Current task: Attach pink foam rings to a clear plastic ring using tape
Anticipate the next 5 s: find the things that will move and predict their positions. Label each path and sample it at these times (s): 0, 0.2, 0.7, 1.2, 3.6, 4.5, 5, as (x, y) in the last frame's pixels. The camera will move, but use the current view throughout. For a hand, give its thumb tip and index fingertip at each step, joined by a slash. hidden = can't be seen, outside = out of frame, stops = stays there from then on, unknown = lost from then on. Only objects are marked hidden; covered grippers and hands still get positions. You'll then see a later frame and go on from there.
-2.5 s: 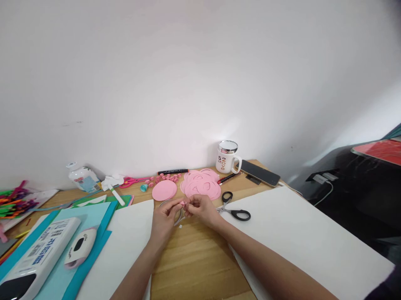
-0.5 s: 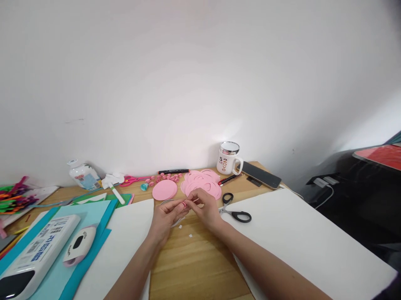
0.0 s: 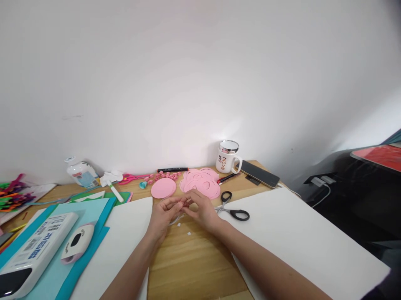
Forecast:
left hand: (184, 204)/(184, 199) (185, 203)/(186, 199) (183, 202)/(183, 201) (183, 200)/(182, 199) (171, 199)/(170, 191) (174, 199)/(171, 192) (177, 200)/(176, 195)

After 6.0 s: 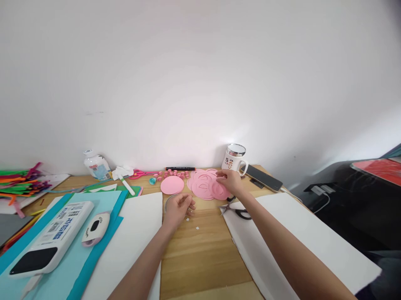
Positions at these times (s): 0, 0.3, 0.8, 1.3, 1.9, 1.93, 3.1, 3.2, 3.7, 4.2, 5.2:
pink spiral-cut foam ring: (219, 188) (209, 184) (183, 194) (194, 205) (194, 210) (194, 209) (191, 211) (192, 210) (194, 207) (196, 209) (194, 211)
left hand: (195, 197)/(194, 199) (194, 195)/(194, 191) (181, 188)/(181, 186) (190, 192)/(188, 192) (192, 194)/(191, 195) stops
right hand: (219, 179)/(215, 175) (209, 177)/(208, 173) (192, 197)/(188, 187) (196, 194)/(194, 188) (194, 195)/(193, 194) (194, 195)/(192, 194) (194, 193)/(189, 196) (194, 193)/(189, 196) (194, 193)/(189, 193) (195, 193)/(190, 195) (197, 196)/(195, 191)

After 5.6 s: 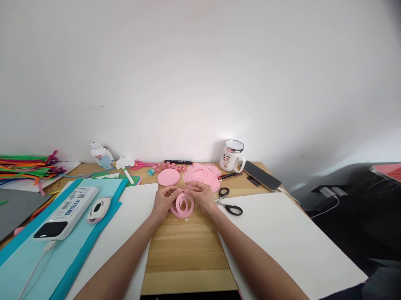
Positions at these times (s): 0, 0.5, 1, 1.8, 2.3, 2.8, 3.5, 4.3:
pink spiral-cut foam ring: (182, 205) (183, 206) (183, 209) (180, 219) (179, 206) (182, 201) stops
left hand: (182, 190)/(181, 192) (183, 190)/(184, 194) (183, 192)/(184, 199) (187, 199)/(183, 207) (182, 189)/(182, 196) (183, 191)/(187, 189) (183, 189)/(184, 190) (181, 188)/(182, 187)
right hand: (186, 191)/(186, 184) (184, 194)/(186, 186) (182, 199)/(185, 191) (179, 212)/(177, 191) (183, 192)/(180, 189) (187, 189)/(182, 187) (188, 185)/(187, 181) (187, 186)/(187, 185)

